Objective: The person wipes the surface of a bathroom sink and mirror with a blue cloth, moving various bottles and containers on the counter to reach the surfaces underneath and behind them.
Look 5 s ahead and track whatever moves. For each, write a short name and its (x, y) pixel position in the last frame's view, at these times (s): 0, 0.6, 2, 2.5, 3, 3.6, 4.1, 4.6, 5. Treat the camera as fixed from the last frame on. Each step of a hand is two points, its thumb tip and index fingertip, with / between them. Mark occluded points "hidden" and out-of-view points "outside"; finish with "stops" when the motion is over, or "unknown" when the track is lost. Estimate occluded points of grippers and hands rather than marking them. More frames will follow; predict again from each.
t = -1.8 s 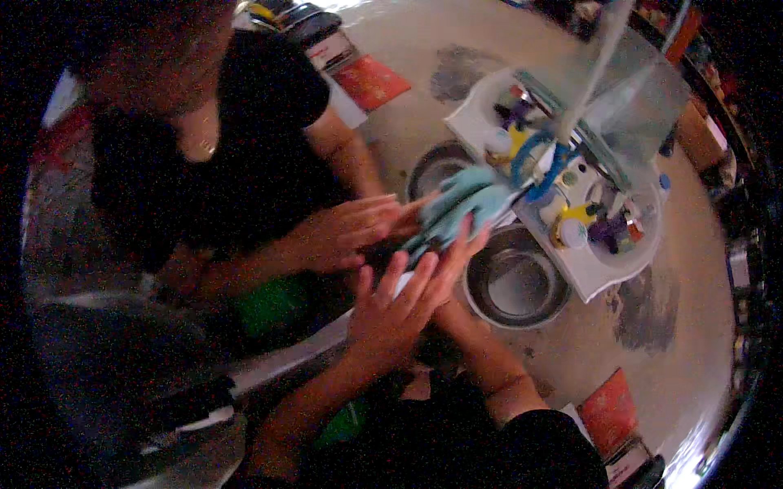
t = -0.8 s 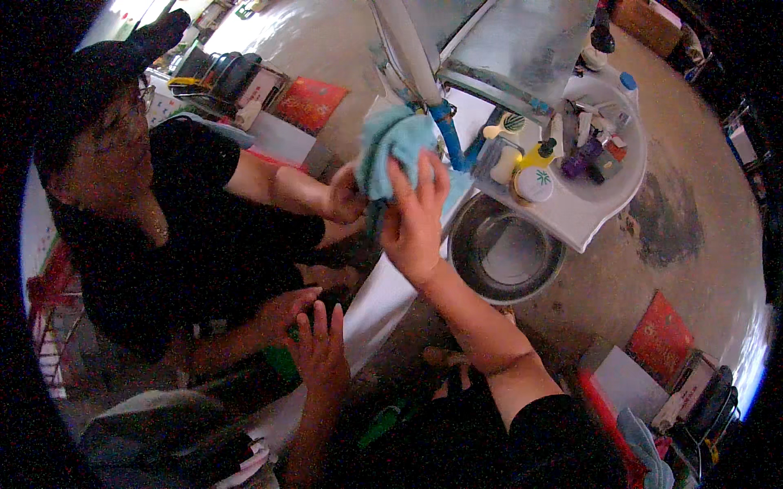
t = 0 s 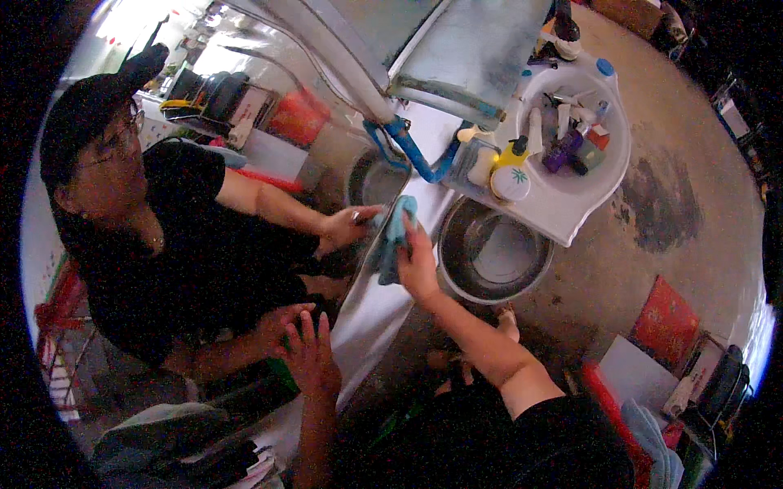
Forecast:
light blue cloth: (398, 236) (382, 217) (281, 64) (222, 84) (318, 294) (324, 279) (322, 322) (246, 333) (231, 321)
left hand: (319, 339)/(321, 310) (323, 346)/(324, 317) (316, 323)/(316, 299) (322, 344)/(321, 330) (282, 361)/(284, 354) (296, 365)/(296, 357) (300, 387)/(299, 378) (298, 394)/(294, 385) (328, 373)/(322, 363)
right hand: (403, 241)/(410, 211) (361, 247)/(380, 204) (281, 156)/(280, 89) (220, 131)/(194, 58) (319, 302)/(308, 284) (315, 296)/(302, 290) (330, 337)/(316, 337) (255, 348)/(239, 352) (245, 336)/(229, 344)

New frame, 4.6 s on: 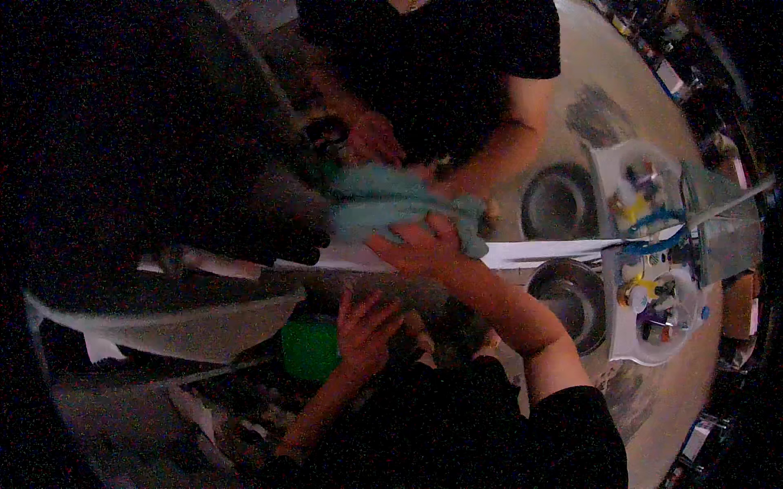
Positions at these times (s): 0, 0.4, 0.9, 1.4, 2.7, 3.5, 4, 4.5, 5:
light blue cloth: (398, 221) (442, 211) (480, 219) (472, 186) hidden hidden hidden hidden (674, 189)
left hand: (393, 324)/(401, 314) (427, 323)/(433, 310) (457, 300)/(467, 293) (449, 279)/(459, 268) (453, 226)/(454, 179) (447, 222)/(440, 175) (435, 225)/(437, 179) (416, 228)/(424, 180) (421, 226)/(418, 177)
right hand: (384, 242)/(372, 233) (432, 236)/(416, 230) (477, 251)/(462, 236) (455, 232)/(426, 217) unknown

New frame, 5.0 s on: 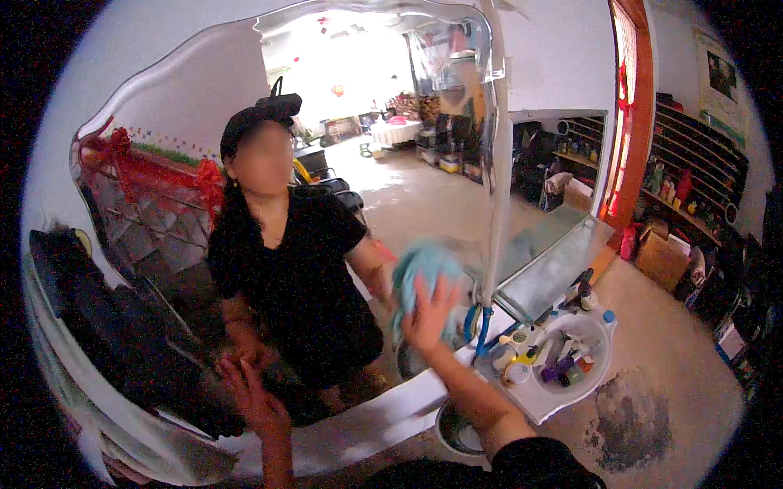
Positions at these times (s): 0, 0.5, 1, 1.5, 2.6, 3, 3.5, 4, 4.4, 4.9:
light blue cloth: (429, 280) (459, 196) (341, 138) (375, 390) (430, 373) (386, 371) (457, 360) (439, 418) (523, 421) (598, 361)
left hand: (258, 387)/(243, 356) (257, 391)/(242, 355) (279, 398)/(266, 362) (288, 428)/(293, 416) (270, 439)/(263, 417) (283, 435)/(271, 412) (348, 429)/(352, 408) (423, 415)/(442, 411) (514, 424)/(521, 419) (597, 376)/(586, 364)
right hand: (412, 306)/(417, 272) (440, 215)/(452, 167) (329, 145)/(289, 107) (373, 403)/(358, 407) (406, 379)/(415, 367) (378, 388)/(374, 370) (457, 348)/(450, 328) (450, 441)/(435, 412) (541, 436)/(528, 410) (606, 368)/(601, 348)

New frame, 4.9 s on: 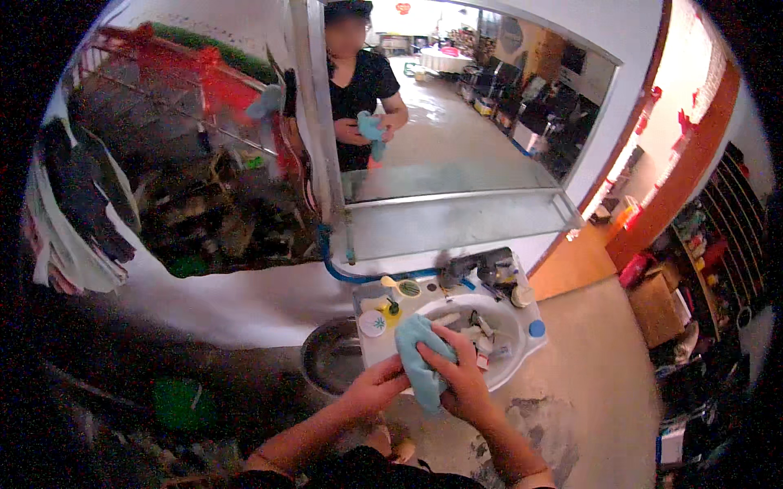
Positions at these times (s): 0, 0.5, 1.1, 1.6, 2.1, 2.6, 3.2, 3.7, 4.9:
light blue cloth: (423, 358) (403, 108) (377, 85) (373, 73) (469, 22) (493, 27) (399, 111) (522, 46) (593, 85)
left hand: (411, 373)/(419, 353) (389, 166)/(368, 103) (359, 147)/(350, 119) (351, 119)/(343, 102) (452, 66)/(452, 35) (471, 72)/(463, 41) (382, 166)/(366, 146) (483, 81)/(490, 54) (440, 117)/(461, 87)
right hand: (432, 376)/(417, 342) (431, 126)/(394, 95) (378, 116)/(353, 102) (371, 101)/(341, 89) (480, 49)/(460, 15) (478, 49)/(478, 16) (392, 144)/(366, 130) (514, 59)/(499, 35) (594, 100)/(602, 74)

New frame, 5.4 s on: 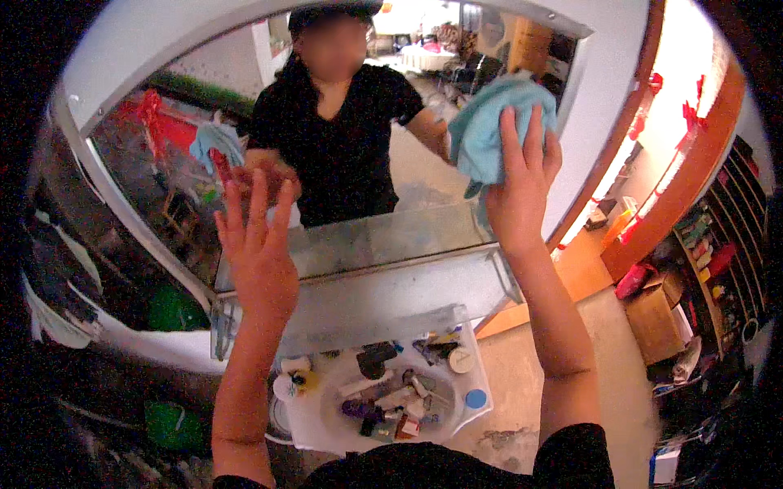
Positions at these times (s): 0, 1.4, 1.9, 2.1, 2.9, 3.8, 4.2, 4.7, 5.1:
light blue cloth: (505, 132) (413, 244) (227, 249) (258, 264) (235, 265) (195, 203) (316, 256) (293, 251) (228, 119)
left hand: (265, 236)/(286, 180) (283, 378)/(282, 359) (280, 378)/(276, 356) (280, 369)/(278, 347) (283, 369)/(281, 345) (289, 367)/(288, 345) (279, 371)/(282, 349) (284, 370)/(287, 351) (298, 371)/(299, 352)
right hand: (504, 168)/(499, 114) (406, 263)/(387, 256) (228, 270)/(210, 264) (260, 284)/(244, 282) (240, 280)/(226, 276) (213, 217)/(182, 216) (316, 274)/(291, 269) (296, 278)/(276, 270) (244, 134)/(195, 107)

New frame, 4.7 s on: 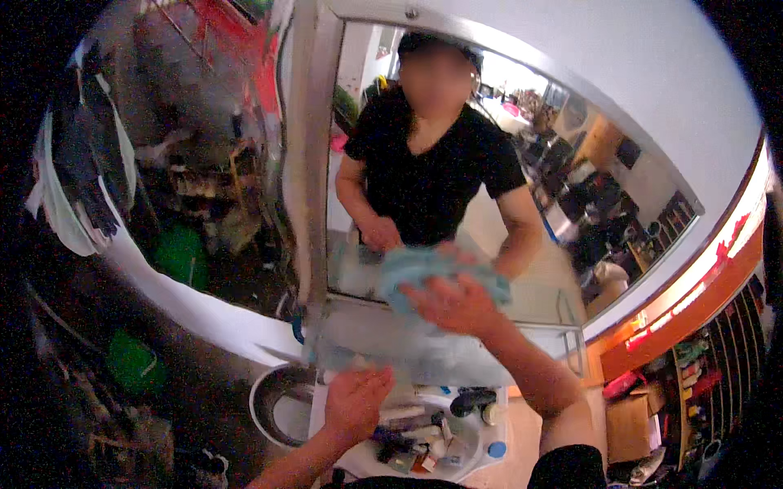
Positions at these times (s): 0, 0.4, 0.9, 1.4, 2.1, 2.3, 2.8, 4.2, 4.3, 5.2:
light blue cloth: (440, 281) (526, 147) (512, 130) (649, 240) (569, 307) (586, 320) (484, 328) (608, 290) (641, 245) (588, 224)
left hand: (373, 395)/(389, 377) (388, 398)/(401, 380) (373, 397)/(390, 382) (372, 398)/(387, 383) (362, 399)/(375, 384) (363, 398)/(379, 383) (363, 397)/(377, 383) (393, 367)/(409, 356) (391, 366)/(406, 355) (397, 369)/(406, 357)
right hand: (428, 307)/(415, 293) (510, 164)/(511, 110) (514, 149)/(481, 108) (631, 247)/(664, 229) (559, 319)/(562, 310) (581, 325)/(590, 313) (459, 341)/(452, 328) (600, 308)/(625, 276) (628, 266)/(658, 230) (561, 240)/(572, 199)

